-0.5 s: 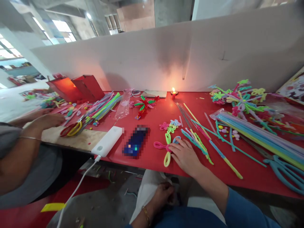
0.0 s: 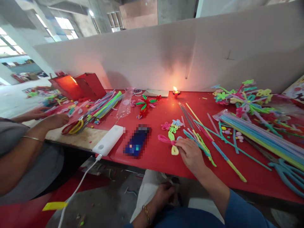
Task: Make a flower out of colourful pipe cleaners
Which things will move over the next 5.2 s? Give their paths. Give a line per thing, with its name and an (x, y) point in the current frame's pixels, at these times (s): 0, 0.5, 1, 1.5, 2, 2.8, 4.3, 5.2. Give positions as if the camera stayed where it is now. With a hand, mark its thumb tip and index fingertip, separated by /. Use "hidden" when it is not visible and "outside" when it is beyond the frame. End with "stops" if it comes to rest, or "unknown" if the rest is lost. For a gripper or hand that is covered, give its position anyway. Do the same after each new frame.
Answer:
multicoloured five-petal pipe cleaner flower: (174, 143) (191, 148) (185, 160) (185, 161) (187, 155) (186, 151) (176, 148) (192, 186)
left hand: (175, 188)/(174, 194) (169, 165)/(168, 163) (183, 162)/(183, 153) (186, 163)/(187, 158) (179, 161)/(180, 159) (166, 156)/(167, 150) (170, 156)/(170, 151) (191, 169)/(190, 168)
right hand: (179, 147)/(175, 145) (196, 148)/(197, 146) (190, 160)/(187, 154) (186, 162)/(186, 162) (190, 155)/(188, 152) (201, 153)/(201, 151) unknown

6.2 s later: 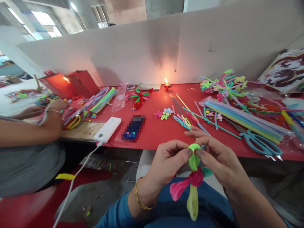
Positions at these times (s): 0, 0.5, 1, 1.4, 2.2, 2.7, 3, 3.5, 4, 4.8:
multicoloured five-petal pipe cleaner flower: (196, 178) (194, 185) (193, 184) (188, 176) (196, 186) (196, 165) (195, 165) (194, 163) (194, 166) (193, 162)
left hand: (193, 150)/(192, 153) (198, 155)/(194, 159) (197, 154)/(193, 159) (192, 152)/(191, 157) (198, 152)/(193, 155) (168, 159)/(193, 142) (198, 157)/(195, 157) (196, 155)/(195, 159) stops
right hand: (194, 150)/(194, 153) (198, 154)/(204, 161) (196, 152)/(199, 158) (197, 152)/(199, 156) (199, 150)/(201, 160) (209, 138)/(208, 145) (208, 139)/(204, 142) (201, 151)/(197, 149) (202, 153)/(198, 153) (205, 148)/(200, 143)

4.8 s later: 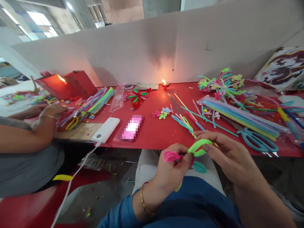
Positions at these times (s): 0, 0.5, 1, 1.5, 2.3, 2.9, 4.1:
multicoloured five-petal pipe cleaner flower: (190, 160) (188, 158) (189, 161) (194, 172) (190, 178) (196, 186) (189, 164)
left hand: (191, 153)/(192, 159) (190, 150)/(189, 154) (190, 156)/(187, 146) (190, 151)/(192, 155) (200, 159)/(195, 162) (197, 167)/(196, 169) (192, 153)/(189, 149)
right hand: (202, 146)/(197, 141) (202, 143)/(197, 143) (202, 141)/(199, 142) (197, 153)/(196, 156) (198, 157)/(200, 160) (200, 163)/(205, 168) (193, 151)/(192, 153)

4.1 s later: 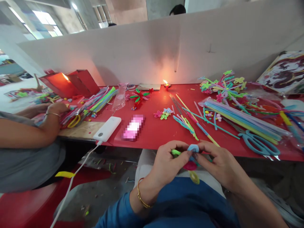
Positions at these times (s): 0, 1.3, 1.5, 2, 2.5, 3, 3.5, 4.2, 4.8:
multicoloured five-petal pipe cleaner flower: (190, 165) (183, 156) (186, 156) (188, 164) (186, 170) (187, 175) (188, 159) (184, 160) (183, 161)
left hand: (193, 154)/(190, 150) (172, 136)/(172, 140) (172, 136)/(172, 139) (189, 152)/(193, 153) (183, 152)/(184, 158) (187, 156)/(188, 156) (174, 163)/(185, 155) (187, 155)/(187, 154) (188, 154)/(187, 152)
right hand: (195, 152)/(193, 154) (207, 144)/(198, 137) (196, 147)/(193, 149) (189, 154)/(190, 160) (187, 158)/(189, 163) (191, 151)/(192, 157) (203, 141)/(201, 141) (190, 147)/(190, 151) (188, 148)/(187, 146)

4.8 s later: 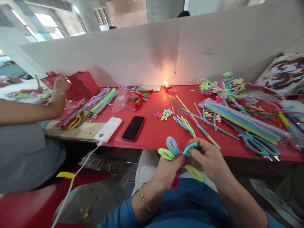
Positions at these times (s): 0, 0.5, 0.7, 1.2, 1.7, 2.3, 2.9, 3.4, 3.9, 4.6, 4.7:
multicoloured five-petal pipe cleaner flower: (183, 161) (183, 162) (183, 163) (183, 162) (183, 163) (181, 162) (181, 161) (180, 160) (173, 149) (178, 154) (179, 154)
left hand: (189, 154)/(187, 152) (189, 156)/(186, 157) (189, 157)/(186, 157) (188, 155)/(185, 156) (187, 157)/(185, 159) (186, 156)/(183, 157) (184, 156)/(185, 157) (186, 154)/(183, 153) (175, 145)/(176, 147) (183, 153)/(183, 157) (183, 154)/(183, 157)
right hand: (188, 148)/(187, 147) (189, 144)/(188, 151) (188, 144)/(188, 150) (193, 140)/(190, 148) (190, 143)/(190, 149) (193, 142)/(194, 151) (190, 144)/(189, 148) (190, 144)/(189, 145) (187, 154)/(188, 160) (191, 147)/(192, 151) (191, 146)/(191, 150)

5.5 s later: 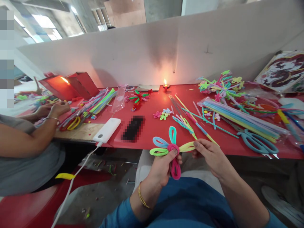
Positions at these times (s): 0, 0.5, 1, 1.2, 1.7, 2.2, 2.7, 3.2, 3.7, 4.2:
multicoloured five-petal pipe cleaner flower: (173, 150) (173, 150) (173, 150) (175, 151) (175, 150) (177, 149) (182, 150) (192, 144) (193, 141) (184, 144)
left hand: (177, 149)/(177, 153) (177, 148)/(177, 152) (177, 148)/(178, 151) (180, 149)/(180, 152) (180, 148)/(179, 151) (180, 148)/(182, 149) (183, 153)/(183, 157) (181, 152)/(185, 157) (179, 152)/(183, 154) (182, 146)/(183, 142)
right hand: (193, 141)/(192, 148) (195, 141)/(190, 146) (191, 142)/(187, 148) (183, 146)/(182, 151) (189, 140)/(185, 141) (182, 147)/(180, 148) (193, 145)/(188, 146) (191, 141)/(192, 145) (192, 139)/(192, 141) (185, 145)/(182, 144)

